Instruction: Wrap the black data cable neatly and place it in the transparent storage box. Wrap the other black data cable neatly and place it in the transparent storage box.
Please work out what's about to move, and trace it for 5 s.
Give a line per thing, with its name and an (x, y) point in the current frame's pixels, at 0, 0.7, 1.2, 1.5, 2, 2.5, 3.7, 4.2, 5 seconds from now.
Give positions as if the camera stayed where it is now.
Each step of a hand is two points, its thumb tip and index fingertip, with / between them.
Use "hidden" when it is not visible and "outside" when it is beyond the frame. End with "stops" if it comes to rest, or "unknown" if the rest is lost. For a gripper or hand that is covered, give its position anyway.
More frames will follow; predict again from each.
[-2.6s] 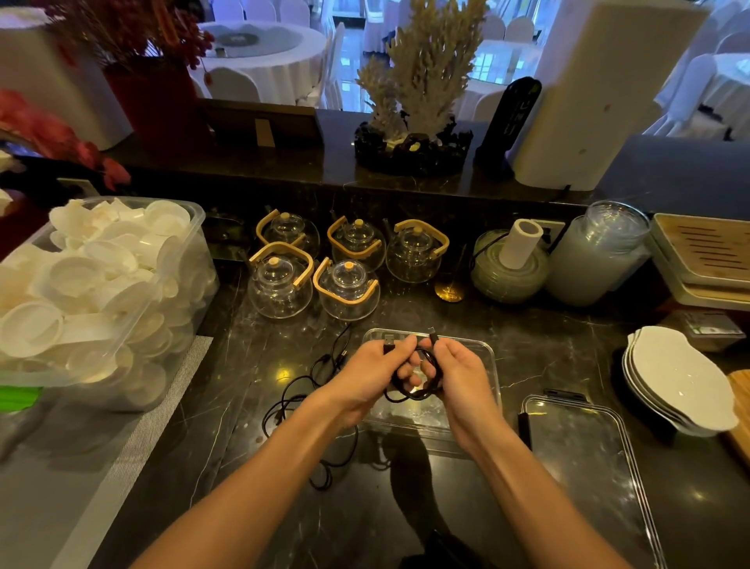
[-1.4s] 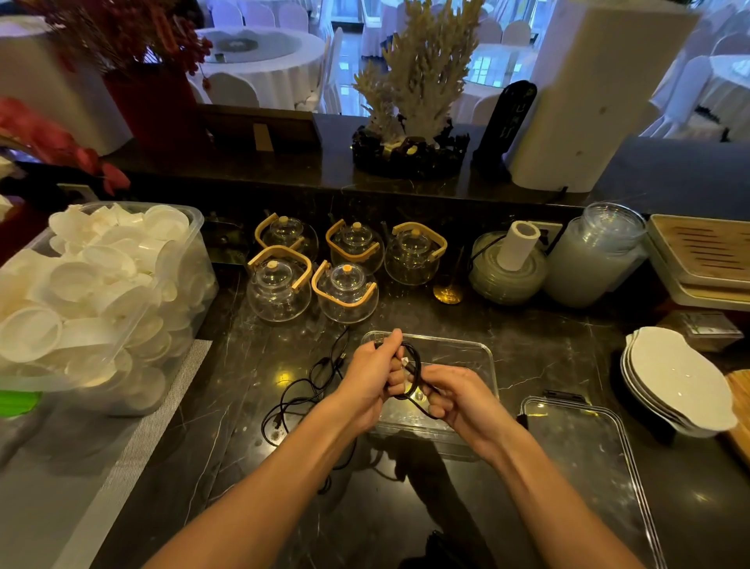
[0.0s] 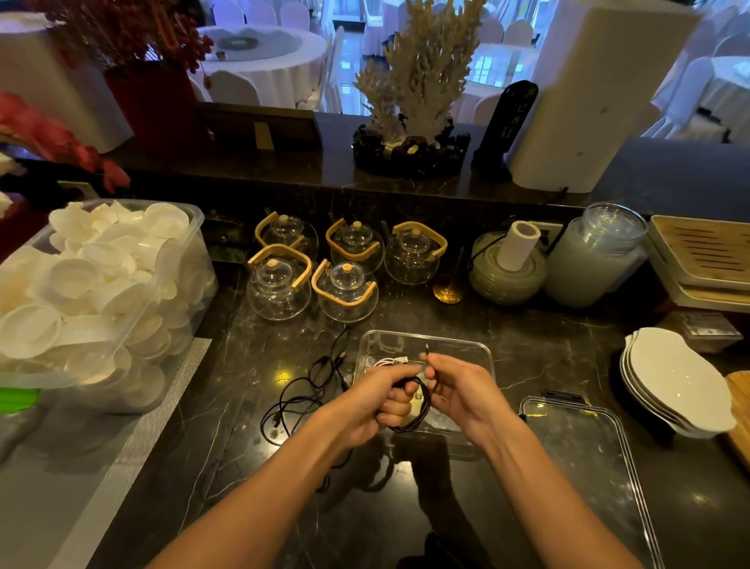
black data cable: (411, 402) (404, 393) (403, 392) (409, 386) (408, 396) (418, 406) (433, 374) (435, 372) (430, 380)
left hand: (419, 365)/(416, 388) (398, 359)/(406, 374) (402, 356)/(408, 365) (405, 355)/(410, 365) (408, 362)/(419, 373) (421, 383)/(431, 379) (416, 374)/(422, 371) (416, 363)/(421, 362) (294, 413)/(278, 392)
right hand: (427, 359)/(417, 358) (419, 382)/(415, 395) (419, 373)/(407, 375) (407, 386)/(407, 371) (418, 367)/(414, 360) (429, 379)/(423, 383) (447, 382)/(448, 374) (448, 374)/(445, 367) (316, 417)/(311, 409)

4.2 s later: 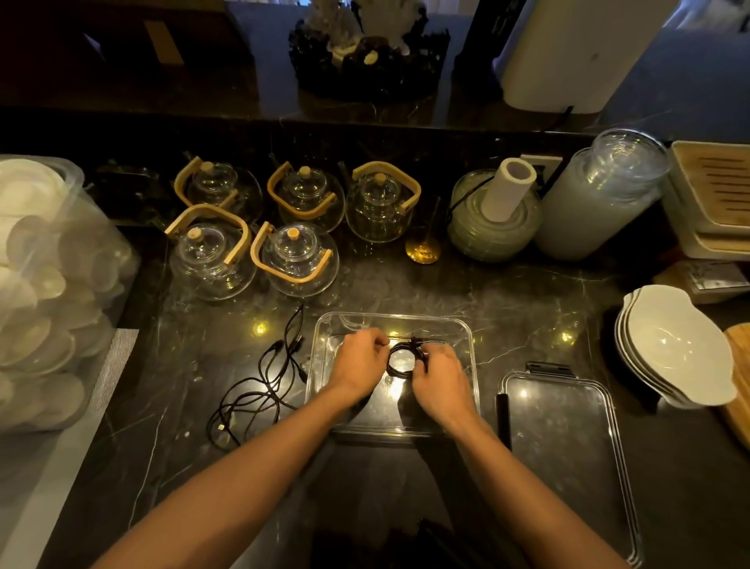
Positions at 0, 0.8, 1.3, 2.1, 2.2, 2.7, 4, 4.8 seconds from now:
black data cable: (405, 358) (395, 375) stops
black data cable: (258, 394) (258, 394) (274, 420) (324, 346) (319, 347) (350, 328) (403, 398) (372, 388)
left hand: (384, 346)/(390, 343) (241, 420)/(221, 395) (242, 448)/(233, 449) (221, 420)/(212, 426) (220, 400)/(218, 403) (265, 379)/(285, 397) (330, 293)/(352, 318) (340, 304)/(353, 295)
right hand: (421, 358)/(418, 346) (260, 436)/(254, 426) (303, 479)/(299, 465) (346, 302)/(326, 316) (347, 303)/(327, 317) (420, 308)/(398, 323) (418, 422)/(414, 443) (382, 401)/(372, 427)

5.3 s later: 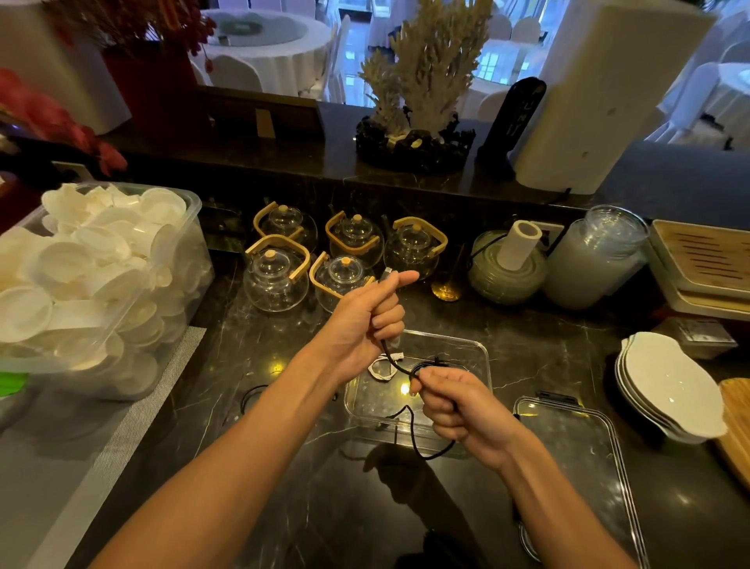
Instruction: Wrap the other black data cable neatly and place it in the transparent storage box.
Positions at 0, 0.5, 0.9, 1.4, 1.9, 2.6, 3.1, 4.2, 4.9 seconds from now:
black data cable: (410, 374) (419, 336) (408, 327) (400, 345) (377, 359) (387, 337) (401, 339) (404, 347) (410, 335)
left hand: (395, 276)/(416, 280) (370, 259)/(405, 263) (361, 269)/(389, 270) (360, 255)/(399, 260) (388, 292)/(425, 310) (374, 306)/(406, 316) (400, 302)/(429, 328) (406, 302)/(432, 324) (410, 316)/(428, 349)
right hand: (420, 372)/(412, 389) (438, 338)/(447, 364) (448, 314)/(454, 338) (415, 347)/(430, 379) (418, 296)/(434, 324) (393, 335)/(384, 350) (400, 350)/(399, 366) (406, 378)/(424, 420) (421, 326)/(420, 343)

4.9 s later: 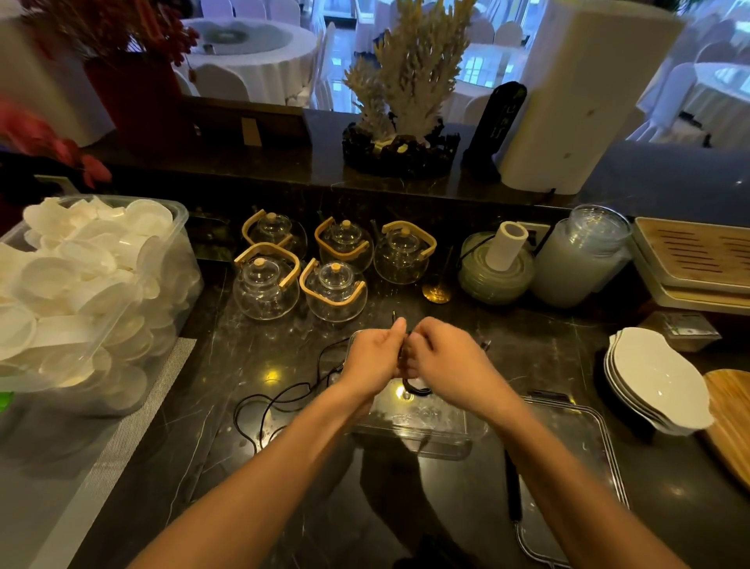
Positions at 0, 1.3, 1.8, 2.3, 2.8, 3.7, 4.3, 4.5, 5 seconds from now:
black data cable: (400, 340) (411, 346) (432, 363) (419, 358) (415, 362) (408, 376) (392, 390) (391, 392) (383, 406)
left hand: (400, 320)/(418, 353) (390, 313)/(399, 326) (421, 325)/(429, 348) (407, 327)/(419, 355) (405, 335)/(413, 358) (398, 345)/(402, 372) (390, 385)/(389, 387) (389, 391)/(388, 399) (374, 403)/(381, 403)
right hand: (411, 330)/(410, 347) (461, 365)/(436, 352) (425, 367)/(414, 366) (424, 371)/(411, 371) (412, 374)/(412, 351) (429, 361)/(423, 365) (403, 385)/(404, 385) (395, 394)/(397, 399) (392, 412)/(401, 416)

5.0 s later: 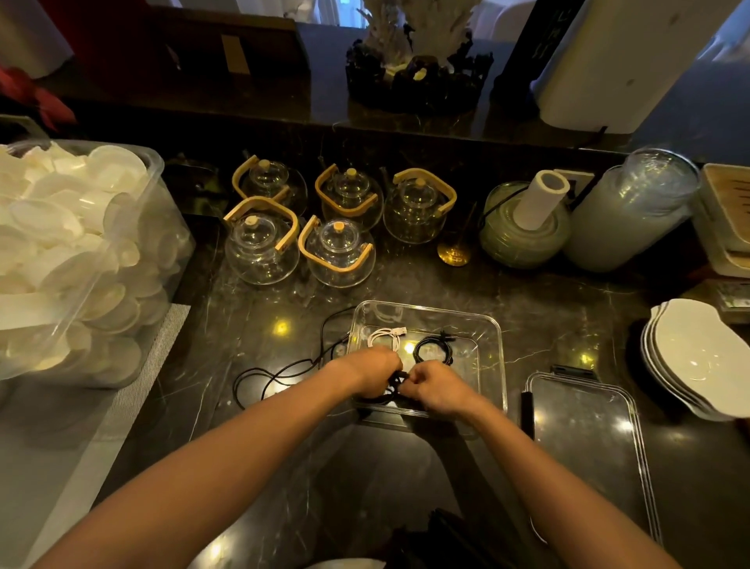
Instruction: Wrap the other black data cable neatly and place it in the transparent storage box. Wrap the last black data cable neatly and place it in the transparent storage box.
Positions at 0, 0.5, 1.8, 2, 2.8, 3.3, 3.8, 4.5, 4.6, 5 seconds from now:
black data cable: (391, 386) (387, 388) (375, 394) stops
black data cable: (277, 375) (277, 375) (277, 375) (281, 382) (261, 396) (259, 386) (306, 457) (410, 472) (424, 488) (384, 507)
left hand: (382, 379)/(389, 377) (375, 372)/(385, 367) (301, 350)/(295, 339) (286, 369)/(285, 367) (255, 388)/(258, 393) (280, 375)/(277, 390) (341, 442)/(356, 456) (373, 449)/(375, 479) (381, 450)/(371, 469) (418, 351)/(443, 360)
right hand: (401, 389)/(410, 395) (407, 375)/(410, 377) (344, 333)/(348, 330) (312, 354)/(313, 344) (311, 388)/(308, 364) (293, 355)/(282, 346) (360, 311)/(347, 321) (498, 321)/(476, 351) (480, 331)/(469, 371) (401, 386)/(384, 412)

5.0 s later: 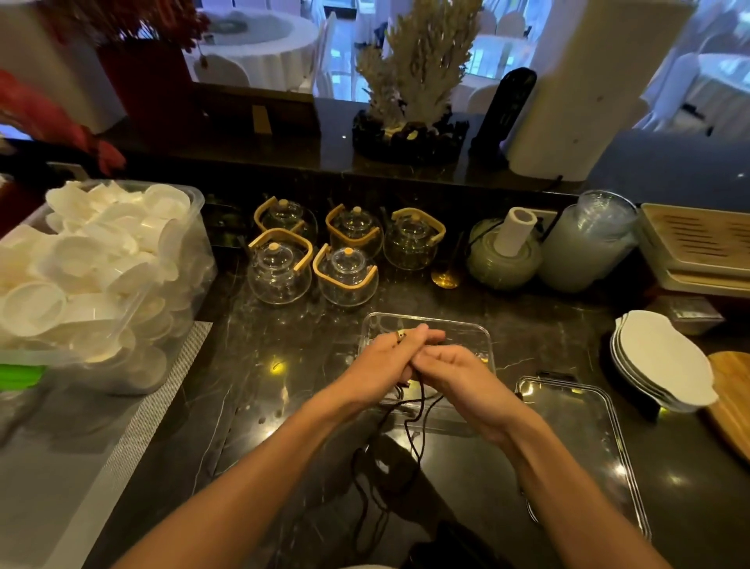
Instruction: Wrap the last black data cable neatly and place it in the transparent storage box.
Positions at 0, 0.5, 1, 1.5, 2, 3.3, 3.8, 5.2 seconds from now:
black data cable: (410, 417) (406, 351) (404, 362) (400, 361) (411, 343) (403, 320) (401, 338) (424, 325)
left hand: (426, 324)/(445, 338) (394, 275)/(413, 291) (397, 275)/(436, 290) (415, 291)/(437, 309) (408, 266)/(452, 280) (381, 221)/(402, 218) (437, 290)/(462, 314) (346, 265)/(364, 269)
right hand: (413, 355)/(399, 379) (401, 349)/(403, 387) (406, 366)/(425, 397) (403, 364)/(422, 396) (409, 354)/(427, 404) (392, 358)/(393, 396) (423, 323)/(419, 336) (494, 336)/(488, 350)

